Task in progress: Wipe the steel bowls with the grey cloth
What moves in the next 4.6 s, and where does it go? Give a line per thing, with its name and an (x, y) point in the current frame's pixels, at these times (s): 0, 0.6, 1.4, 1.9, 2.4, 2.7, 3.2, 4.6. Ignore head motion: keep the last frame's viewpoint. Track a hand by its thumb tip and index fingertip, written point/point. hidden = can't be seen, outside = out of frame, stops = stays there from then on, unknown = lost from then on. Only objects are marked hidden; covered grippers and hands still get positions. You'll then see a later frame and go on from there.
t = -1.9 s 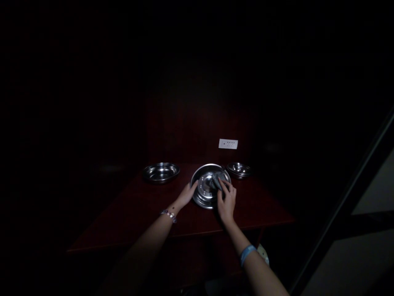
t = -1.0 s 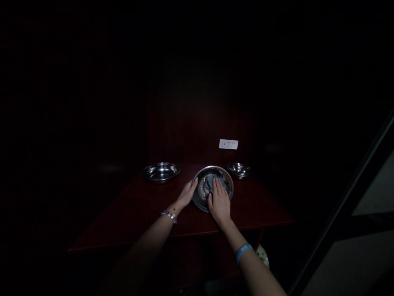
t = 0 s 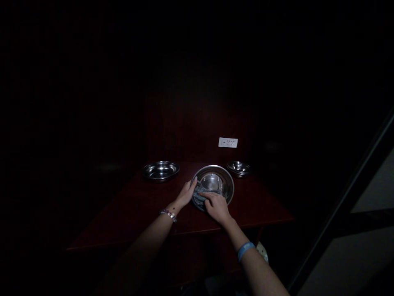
steel bowl: (213, 187) (212, 188) (199, 174) (203, 177) (204, 177) (204, 177) (206, 180) (218, 182)
grey cloth: (200, 196) (208, 194) (227, 181) (223, 185) (225, 184) (226, 184) (222, 187) (225, 190)
left hand: (198, 178)/(202, 183) (198, 179)/(203, 181) (183, 173)/(185, 171) (187, 173)/(191, 173) (188, 173)/(192, 173) (187, 173)/(192, 173) (190, 174)/(195, 175) unknown
right hand: (208, 201)/(199, 195) (217, 193)/(211, 193) (231, 186)/(239, 179) (229, 186)/(229, 180) (229, 186)/(229, 180) (232, 186)/(232, 179) (225, 186)/(225, 181) (225, 189)/(223, 188)

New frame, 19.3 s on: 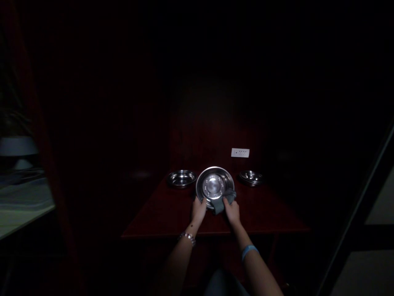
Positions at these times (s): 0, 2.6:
left hand: (206, 196)/(205, 191) (214, 198)/(214, 202)

